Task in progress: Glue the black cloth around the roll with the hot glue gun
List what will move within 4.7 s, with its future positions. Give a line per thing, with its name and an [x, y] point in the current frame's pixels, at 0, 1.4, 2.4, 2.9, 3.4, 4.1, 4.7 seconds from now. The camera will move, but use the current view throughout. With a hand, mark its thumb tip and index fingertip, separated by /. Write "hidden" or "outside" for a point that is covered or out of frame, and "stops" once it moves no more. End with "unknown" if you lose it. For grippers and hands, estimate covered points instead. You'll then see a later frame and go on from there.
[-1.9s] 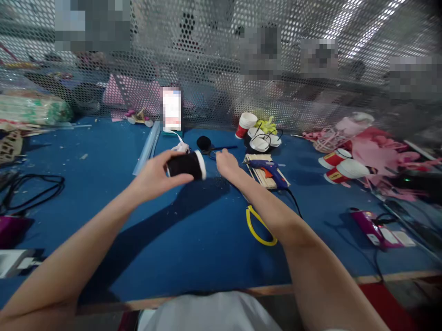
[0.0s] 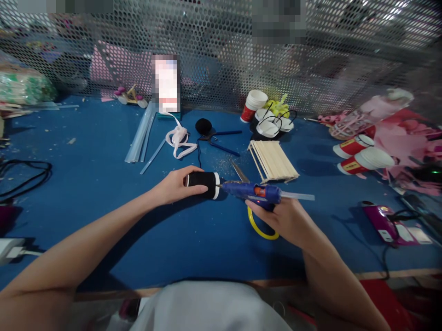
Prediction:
blue hot glue gun: [257, 193] [259, 191] [259, 184] [261, 189] [259, 195] [258, 199] [285, 148]
left hand: [206, 188]/[204, 174] [207, 197]/[208, 174] [205, 203]/[214, 179] [205, 201]/[211, 176] [207, 194]/[207, 174] [206, 188]/[203, 177] [208, 193]/[206, 171]
right hand: [250, 201]/[255, 204] [253, 201]/[258, 205] [253, 197]/[253, 194] [254, 199]/[257, 203] [254, 205]/[260, 211] [253, 208]/[257, 210] [278, 153]/[282, 159]

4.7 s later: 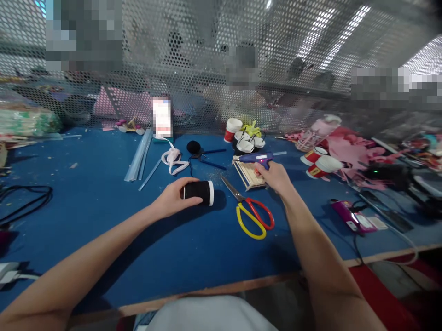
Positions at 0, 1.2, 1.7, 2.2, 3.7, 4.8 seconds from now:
cup-shaped roll wrapped in black yarn: [198, 192] [204, 199] [205, 204] [209, 204] [201, 194] [205, 200]
left hand: [201, 199]/[199, 182] [206, 206]/[203, 187] [207, 213]/[205, 192] [208, 221]/[211, 191] [204, 200]/[200, 186] [206, 214]/[208, 184]
right hand: [255, 164]/[260, 170] [217, 183]/[215, 179] [216, 182]/[215, 178] [216, 184]/[214, 182] [212, 198]/[212, 199] [225, 183]/[215, 180]

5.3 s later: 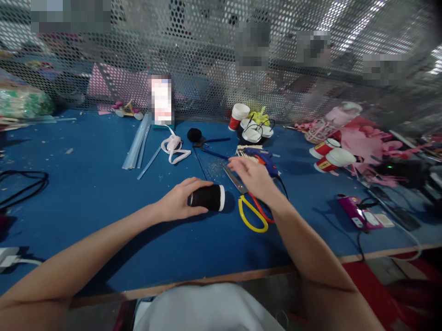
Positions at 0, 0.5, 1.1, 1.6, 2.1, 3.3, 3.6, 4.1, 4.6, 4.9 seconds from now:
cup-shaped roll wrapped in black yarn: [207, 198] [204, 191] [206, 191] [202, 188] [201, 186] [202, 188] [203, 189] stops
blue hot glue gun: [264, 158] [261, 155] [266, 148] [252, 173] [249, 189] [249, 195] [250, 189] [250, 189] [251, 189] [244, 183]
left hand: [207, 210]/[214, 185] [204, 202]/[207, 179] [205, 204]/[209, 178] [204, 200]/[206, 177] [202, 197]/[204, 175] [201, 199]/[206, 177] [201, 202]/[208, 178] [200, 202]/[209, 180] stops
right hand: [234, 161]/[228, 160] [264, 165]/[268, 162] [266, 162]/[273, 153] [243, 187]/[240, 184] [242, 201]/[248, 205] [243, 204]/[247, 204] [244, 202]/[250, 207] [244, 201]/[246, 203] [246, 201]/[246, 202] [247, 193]/[236, 192]

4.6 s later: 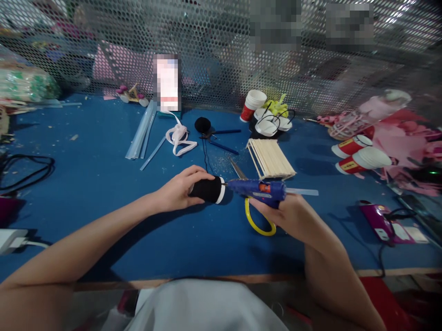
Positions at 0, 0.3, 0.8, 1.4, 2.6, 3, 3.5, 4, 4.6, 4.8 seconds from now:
blue hot glue gun: [261, 190] [254, 182] [259, 194] [257, 199] [280, 156] stops
left hand: [203, 200]/[214, 179] [203, 200]/[215, 180] [203, 200]/[212, 175] [205, 198]/[211, 174] [208, 203]/[216, 174] [211, 209]/[211, 179] [211, 210]/[213, 179] [210, 199]/[211, 178] [210, 208]/[214, 182] [209, 210]/[215, 181]
right hand: [254, 202]/[254, 203] [256, 193]/[243, 190] [250, 204]/[253, 207] [250, 211]/[254, 214] [241, 161]/[232, 169] [221, 170]/[218, 172] [214, 182]/[216, 181] [231, 164]/[234, 167] [227, 165]/[232, 171] [226, 168]/[230, 174]

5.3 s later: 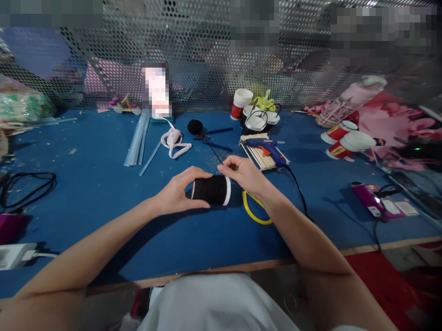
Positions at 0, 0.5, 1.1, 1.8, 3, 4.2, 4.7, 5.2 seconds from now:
cup-shaped roll wrapped in black yarn: [211, 189] [211, 189] [207, 180] [204, 181] [207, 188] [200, 179] stops
blue hot glue gun: [267, 147] [267, 147] [267, 147] [267, 147] [265, 146] [246, 170] [246, 173] [246, 175]
left hand: [209, 207]/[213, 177] [209, 207]/[213, 176] [208, 196]/[208, 171] [208, 195]/[207, 169] [205, 201]/[211, 177] [197, 187]/[205, 170] stops
right hand: [218, 168]/[223, 173] [217, 168]/[223, 173] [217, 179]/[219, 183] [216, 182]/[218, 182] [270, 157]/[271, 155] [238, 181]/[245, 191] [240, 184]/[249, 195] [245, 191]/[238, 189]

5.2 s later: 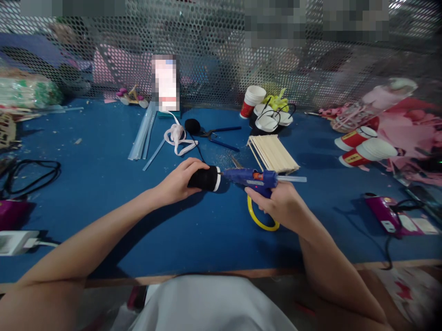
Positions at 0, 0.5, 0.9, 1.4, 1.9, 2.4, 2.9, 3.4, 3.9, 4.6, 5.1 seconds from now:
blue hot glue gun: [255, 178] [252, 185] [249, 190] [250, 187] [251, 185] [251, 178] [248, 172] [247, 172] [251, 176] [253, 184] [249, 188]
right hand: [252, 195]/[244, 191] [248, 195]/[245, 195] [247, 199]/[246, 196] [249, 197]/[247, 195] [251, 192]/[245, 194] [249, 186]/[246, 185] [244, 180]/[250, 188] [244, 181]/[252, 189] [247, 185]/[252, 189] [251, 195]/[247, 194] [251, 198]/[248, 199]

